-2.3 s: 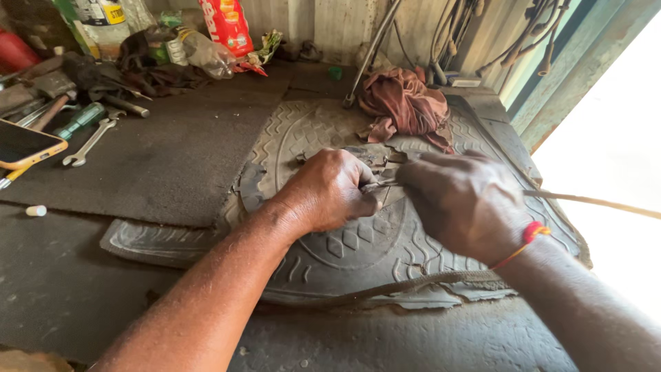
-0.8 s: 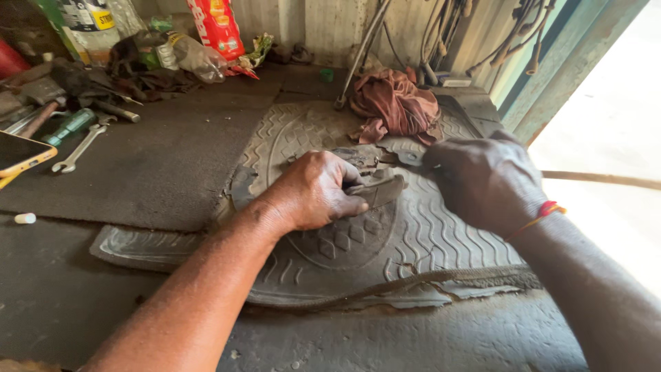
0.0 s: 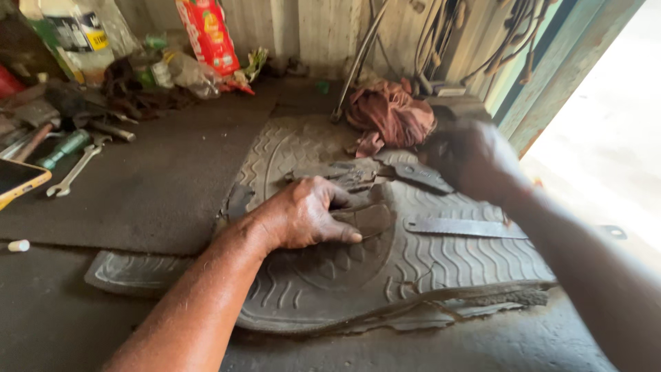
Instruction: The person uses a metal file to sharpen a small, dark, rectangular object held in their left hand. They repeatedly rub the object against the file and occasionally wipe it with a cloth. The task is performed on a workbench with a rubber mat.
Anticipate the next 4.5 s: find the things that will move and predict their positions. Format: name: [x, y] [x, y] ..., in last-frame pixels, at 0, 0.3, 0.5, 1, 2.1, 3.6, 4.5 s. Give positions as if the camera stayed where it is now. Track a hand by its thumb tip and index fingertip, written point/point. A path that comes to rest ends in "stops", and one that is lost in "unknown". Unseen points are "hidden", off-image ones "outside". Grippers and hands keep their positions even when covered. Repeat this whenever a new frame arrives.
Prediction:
small dark brake pad: [366, 220] [364, 224] [360, 217] [355, 201] hidden [361, 210] [347, 209]
reddish-pink cloth rag: [389, 116] [369, 114] [375, 118] [419, 179] [447, 224] [482, 230] [496, 222]
left hand: [357, 240]/[364, 211] [355, 241]/[354, 223] [359, 232]/[355, 213] [363, 225]/[369, 204] [343, 210]/[352, 221] [361, 223]/[371, 208] [355, 227]/[365, 211]
right hand: [428, 154]/[424, 151] [378, 147]/[373, 114] [394, 146]/[400, 138] [394, 179]/[379, 170] [336, 236]/[329, 201] [432, 194]/[415, 184] [395, 221]/[375, 200]

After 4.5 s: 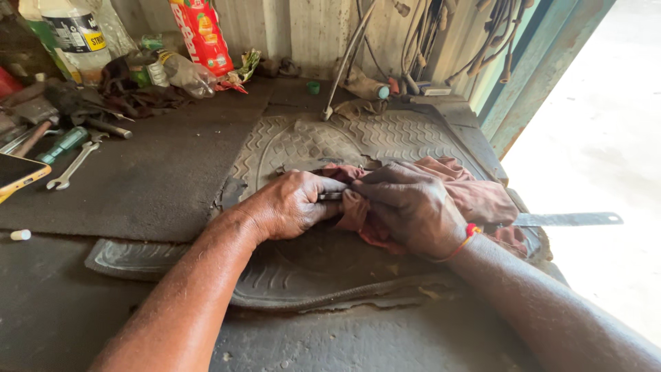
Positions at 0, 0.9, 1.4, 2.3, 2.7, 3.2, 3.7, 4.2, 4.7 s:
small dark brake pad: [332, 195] [342, 193] [347, 192] [344, 192] [347, 186] [351, 178] [357, 181] [365, 184] [363, 180]
reddish-pink cloth rag: [454, 198] [453, 198] [449, 206] [461, 191] [442, 193] [473, 195] [460, 197] [474, 199] [469, 199]
left hand: [339, 211]/[349, 197] [343, 204]/[337, 202] [342, 212]/[341, 200] [343, 151]/[372, 181] [324, 134]/[373, 164] [326, 143]/[353, 183] [359, 167]/[359, 205] [361, 175]/[372, 181] [356, 170]/[367, 174]
right hand: [375, 204]/[356, 185] [361, 210]/[342, 185] [394, 170]/[392, 159] [376, 177]/[367, 164] [365, 229]/[329, 191] [395, 186]/[381, 175] [370, 210]/[365, 177] [423, 156]/[414, 151] [386, 167]/[371, 152]

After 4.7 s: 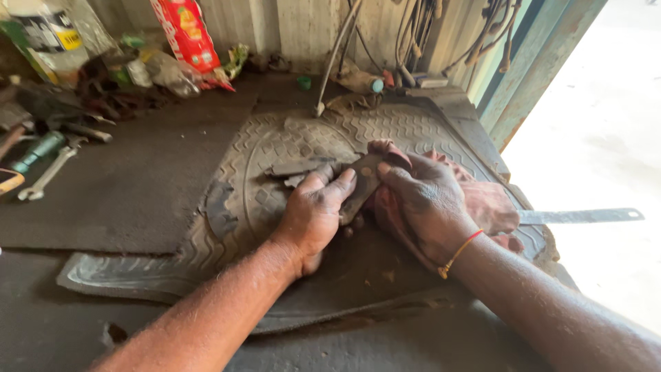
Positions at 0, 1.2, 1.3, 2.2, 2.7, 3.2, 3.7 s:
small dark brake pad: [359, 183] [327, 201] [322, 204] [327, 184] [328, 171] [316, 174] [319, 183]
reddish-pink cloth rag: [473, 202] [453, 206] [452, 208] [434, 214] [450, 212] [448, 207] [446, 208]
left hand: [351, 173]/[363, 177] [330, 169]/[345, 172] [323, 174]/[343, 171] [331, 166]/[344, 167] [323, 154]/[359, 168] [300, 144]/[333, 158] [309, 145]/[360, 176]
right hand: [382, 169]/[366, 154] [353, 212]/[350, 205] [350, 222]/[343, 211] [403, 165]/[386, 147] [339, 228]/[320, 186] [348, 242]/[327, 223] [347, 239]/[319, 223]

